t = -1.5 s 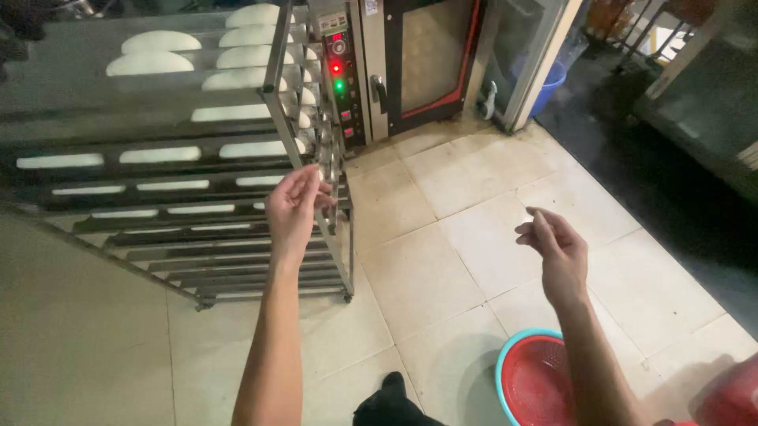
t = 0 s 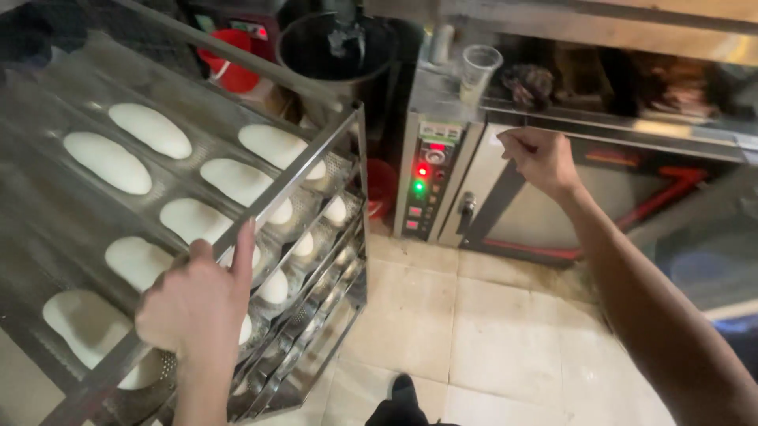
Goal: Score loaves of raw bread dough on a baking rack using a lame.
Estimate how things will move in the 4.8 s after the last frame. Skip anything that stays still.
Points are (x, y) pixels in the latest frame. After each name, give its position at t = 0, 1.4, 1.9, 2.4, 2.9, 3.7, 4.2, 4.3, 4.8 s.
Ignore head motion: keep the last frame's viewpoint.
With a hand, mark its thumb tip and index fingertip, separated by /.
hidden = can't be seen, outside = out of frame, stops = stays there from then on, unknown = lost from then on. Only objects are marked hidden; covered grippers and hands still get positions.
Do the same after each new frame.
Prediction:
metal baking rack: (178, 237) (226, 233) (192, 283) stops
bread scoring lame: hidden hidden (318, 195) (278, 265) (288, 209) (326, 229) (286, 258) (287, 262) (304, 261)
perforated tray with seven loaves: (142, 201) (142, 201) (142, 201) (142, 201) (119, 192) (303, 282) (349, 299) (350, 300) (357, 303)
left hand: (245, 232)/(210, 279) (177, 271)/(134, 290) (313, 233)/(305, 221) (268, 273)/(279, 255) (211, 266)/(224, 264) (397, 348)/(378, 341) (482, 381)/(452, 375) (485, 384)/(455, 377) (489, 389)/(460, 383)
right hand: (504, 137)/(502, 138) (486, 87)/(482, 78) (356, 209)/(348, 198) (315, 264)/(306, 251) (321, 205)/(323, 199) (348, 221)/(350, 211) (301, 258)/(302, 255) (299, 261)/(300, 260) (321, 265)/(326, 265)

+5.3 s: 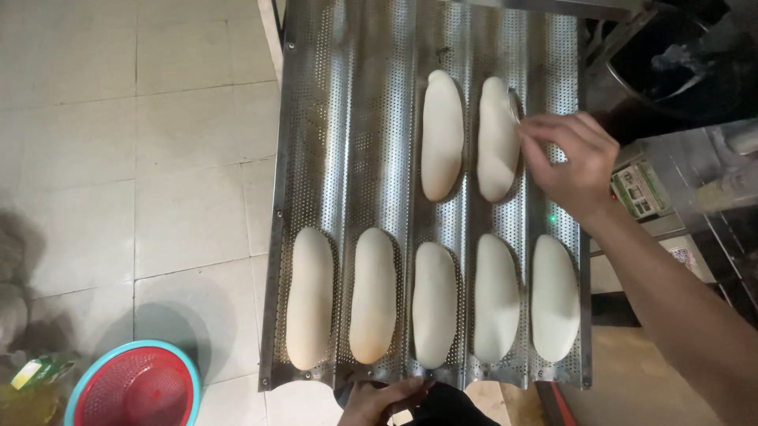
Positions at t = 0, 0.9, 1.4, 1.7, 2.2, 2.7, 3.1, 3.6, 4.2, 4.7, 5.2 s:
bread scoring lame: (516, 112) (377, 207) (327, 195) (351, 193) (391, 190) (389, 302) (445, 188) (502, 274) (510, 256) (587, 196) (607, 345)
perforated tray with seven loaves: (429, 201) (451, 158) (443, 147) (447, 140) (427, 152) (424, 144) (416, 149) (420, 149) (422, 148) (436, 147) (424, 140)
left hand: (415, 381)/(406, 351) (451, 294)/(458, 282) (446, 290)/(452, 271) (433, 279)/(457, 271) (442, 299)/(440, 272) (433, 292)/(435, 270) (430, 298)/(431, 276) (423, 298)/(426, 278) (413, 300)/(416, 280) (412, 293)/(414, 277) (402, 288)/(410, 282)
right hand: (524, 131)/(529, 129) (395, 231)/(398, 229) (334, 216)/(337, 216) (388, 333)/(386, 327) (400, 205)/(405, 207) (402, 351)/(407, 345) (457, 207)/(460, 208) (516, 315)/(526, 307) (521, 312)/(520, 306) (597, 216)/(609, 214) (623, 374)/(623, 369)

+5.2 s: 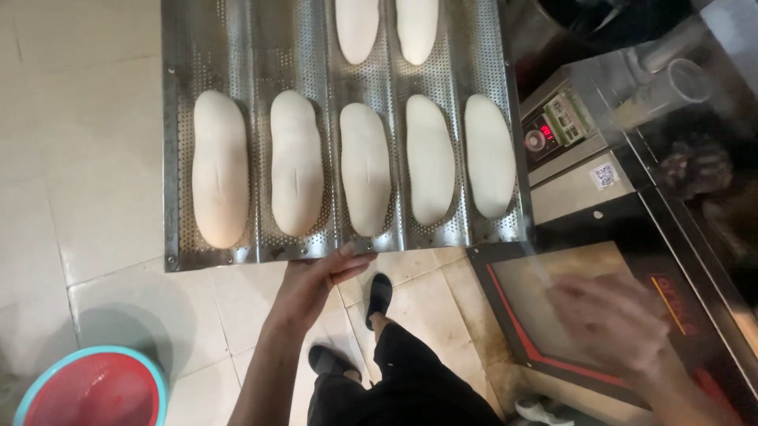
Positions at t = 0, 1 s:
bread scoring lame: (539, 270) (461, 90)
perforated tray with seven loaves: (343, 95) outside
left hand: (348, 249)/(358, 243) outside/(330, 27)
right hand: (555, 293)/(553, 288) (480, 119)/(488, 114)

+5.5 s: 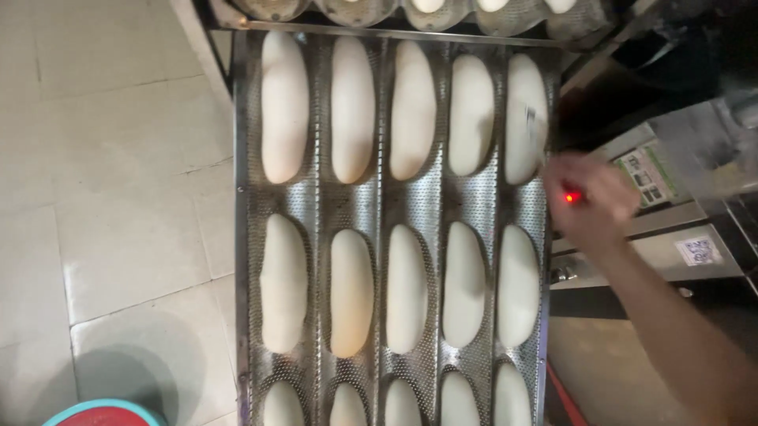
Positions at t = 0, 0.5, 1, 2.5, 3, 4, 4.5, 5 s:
bread scoring lame: (537, 136) (538, 147) (386, 180) (433, 228) (438, 195) (539, 216) (541, 220) (393, 254)
perforated tray full of loaves: hidden hidden (452, 210) (432, 215) (428, 205) (406, 205) (395, 211) (430, 160)
right hand: (547, 171)/(555, 174) (544, 193)/(550, 189) (407, 203)/(414, 201) (445, 261)/(450, 265) (446, 236)/(454, 238) (553, 251)/(561, 254) (552, 267)/(556, 263) (412, 285)/(418, 285)

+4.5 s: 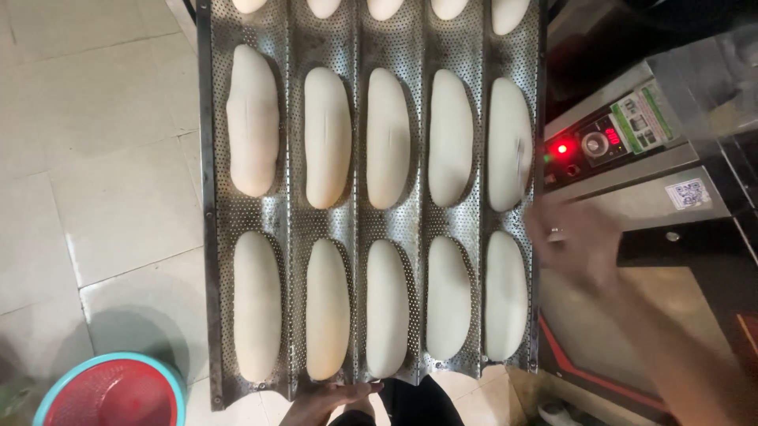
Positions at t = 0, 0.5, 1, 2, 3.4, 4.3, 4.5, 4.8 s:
bread scoring lame: (522, 172) (365, 210) (262, 177) (360, 292) (476, 235) (552, 303) (583, 250) (546, 184)
perforated tray full of loaves: (379, 172) (410, 114) (392, 123) (382, 125) (383, 119) (379, 125) (370, 95) (355, 67)
left hand: (364, 389)/(353, 341) (404, 278)/(415, 268) (401, 274)/(413, 259) (401, 296)/(399, 259) (387, 283)/(376, 254) (375, 282)/(379, 267) (362, 265)/(376, 256) (331, 154)/(348, 155)
right hand: (533, 220)/(537, 215) (386, 240)/(390, 239) (279, 202)/(287, 201) (378, 334)/(389, 330) (504, 285)/(502, 284) (576, 330)/(579, 332) (598, 276)/(607, 274) (570, 219)/(584, 217)

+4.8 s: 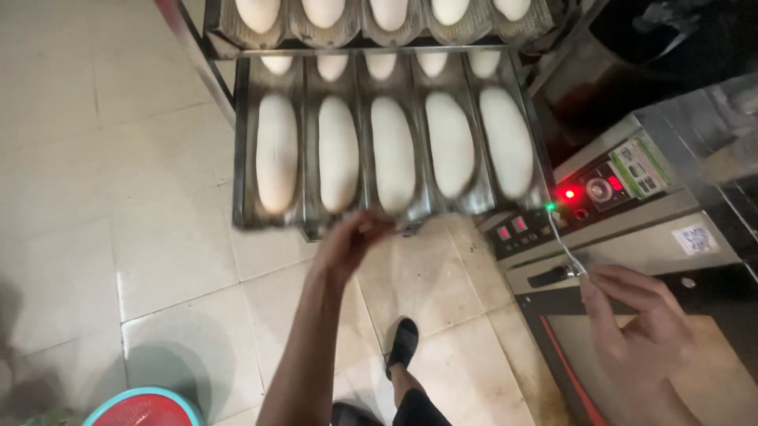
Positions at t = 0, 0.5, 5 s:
bread scoring lame: (566, 248) (497, 185) (513, 145)
perforated tray full of loaves: (388, 136) (363, 71) (363, 71)
left hand: (364, 210)/(378, 211) (345, 115)/(363, 121) unknown
right hand: (591, 283)/(604, 281) (517, 211)/(525, 207) (522, 162)/(528, 161)

